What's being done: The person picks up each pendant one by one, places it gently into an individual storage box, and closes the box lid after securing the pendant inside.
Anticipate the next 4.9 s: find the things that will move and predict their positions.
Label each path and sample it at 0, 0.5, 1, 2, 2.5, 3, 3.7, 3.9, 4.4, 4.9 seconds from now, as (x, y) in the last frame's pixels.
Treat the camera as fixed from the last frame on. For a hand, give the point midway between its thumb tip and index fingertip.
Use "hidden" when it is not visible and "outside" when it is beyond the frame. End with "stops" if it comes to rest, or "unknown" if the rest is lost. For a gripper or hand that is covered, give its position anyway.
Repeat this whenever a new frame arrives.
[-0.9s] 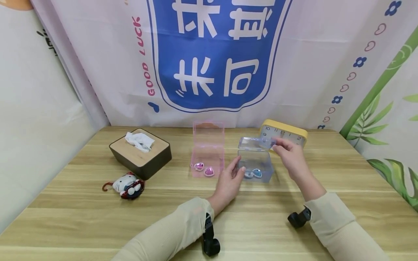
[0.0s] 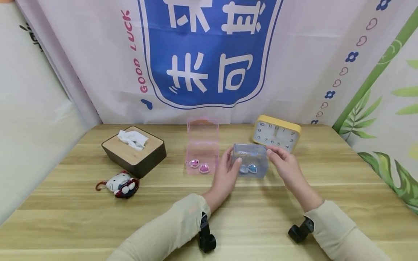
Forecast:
left hand: (231, 152) (233, 151) (234, 155) (222, 144) (184, 147) (180, 156) (183, 157) stops
right hand: (261, 149) (260, 153) (259, 157) (261, 143) (231, 132) (214, 126) (210, 127) (210, 130) (210, 137) (209, 145)

